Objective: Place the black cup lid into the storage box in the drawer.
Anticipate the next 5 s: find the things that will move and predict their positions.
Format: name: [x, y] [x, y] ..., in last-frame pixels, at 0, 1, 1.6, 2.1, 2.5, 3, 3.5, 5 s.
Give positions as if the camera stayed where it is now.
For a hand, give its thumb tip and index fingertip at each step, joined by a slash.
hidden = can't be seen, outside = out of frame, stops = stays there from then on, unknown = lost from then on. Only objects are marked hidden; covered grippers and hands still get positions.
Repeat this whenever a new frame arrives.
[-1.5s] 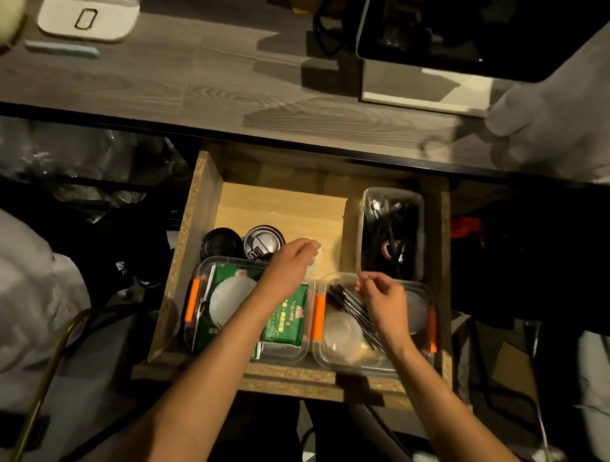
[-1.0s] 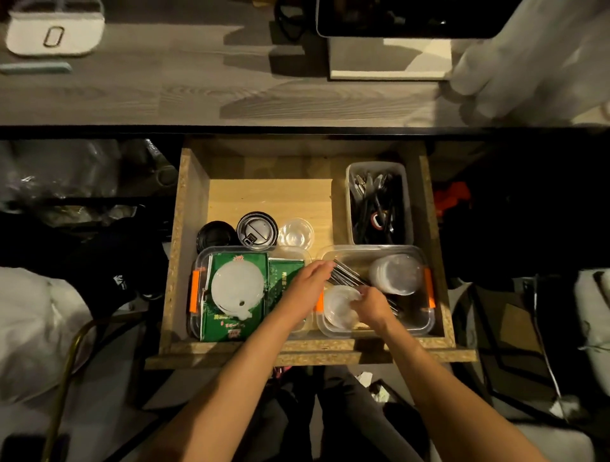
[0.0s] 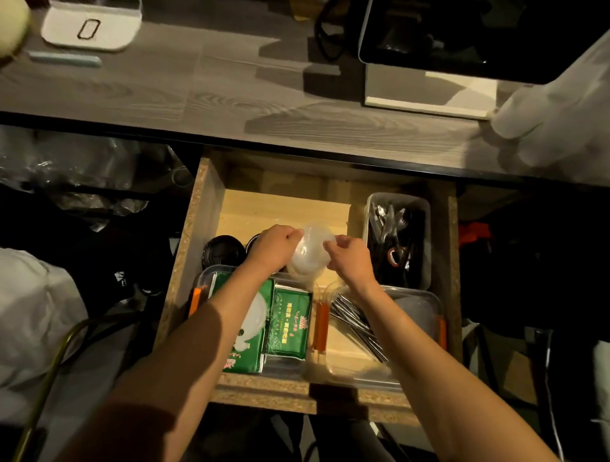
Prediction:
stack of clear plastic cups: [417, 314] [417, 314] [417, 314] [417, 314] [417, 314] [424, 332] [417, 323] [364, 243]
left hand: [301, 228]/[299, 244] [292, 226]/[289, 239] [269, 221]/[274, 220] [310, 233]/[306, 226] [356, 250]/[363, 241] [416, 320]/[387, 311] [393, 312]/[395, 308] [325, 235]/[326, 228]
right hand: [327, 242]/[324, 243] [314, 248]/[319, 249] [325, 249]/[332, 249] [317, 240]/[323, 248] [401, 260]/[394, 253] [430, 336]/[427, 331] [421, 321]/[409, 321] [373, 244]/[374, 236]

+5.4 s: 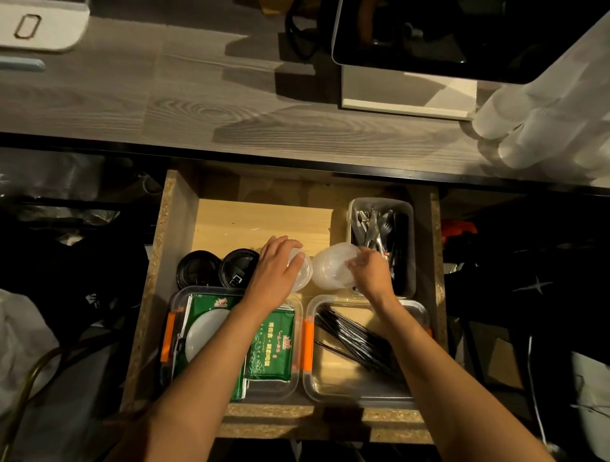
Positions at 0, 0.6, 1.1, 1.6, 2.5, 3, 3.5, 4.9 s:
stack of clear plastic cups: [336, 266] [329, 273] [333, 278] stops
white round lid with tab: [210, 335] [210, 335] [210, 335] [224, 334] [239, 271] [229, 217] [212, 230] [202, 246]
left hand: [298, 254]/[302, 247] [305, 251]/[308, 238] [283, 243]/[290, 231] [192, 331]/[186, 308] [205, 269]/[199, 255] [193, 212]/[207, 213] [178, 231]/[179, 231] [276, 390]/[299, 397]
right hand: [348, 261]/[349, 255] [321, 271]/[328, 244] [332, 259]/[342, 231] [243, 341]/[248, 315] [255, 270]/[256, 252] [244, 211]/[246, 203] [228, 225]/[226, 217] [337, 383]/[322, 365]

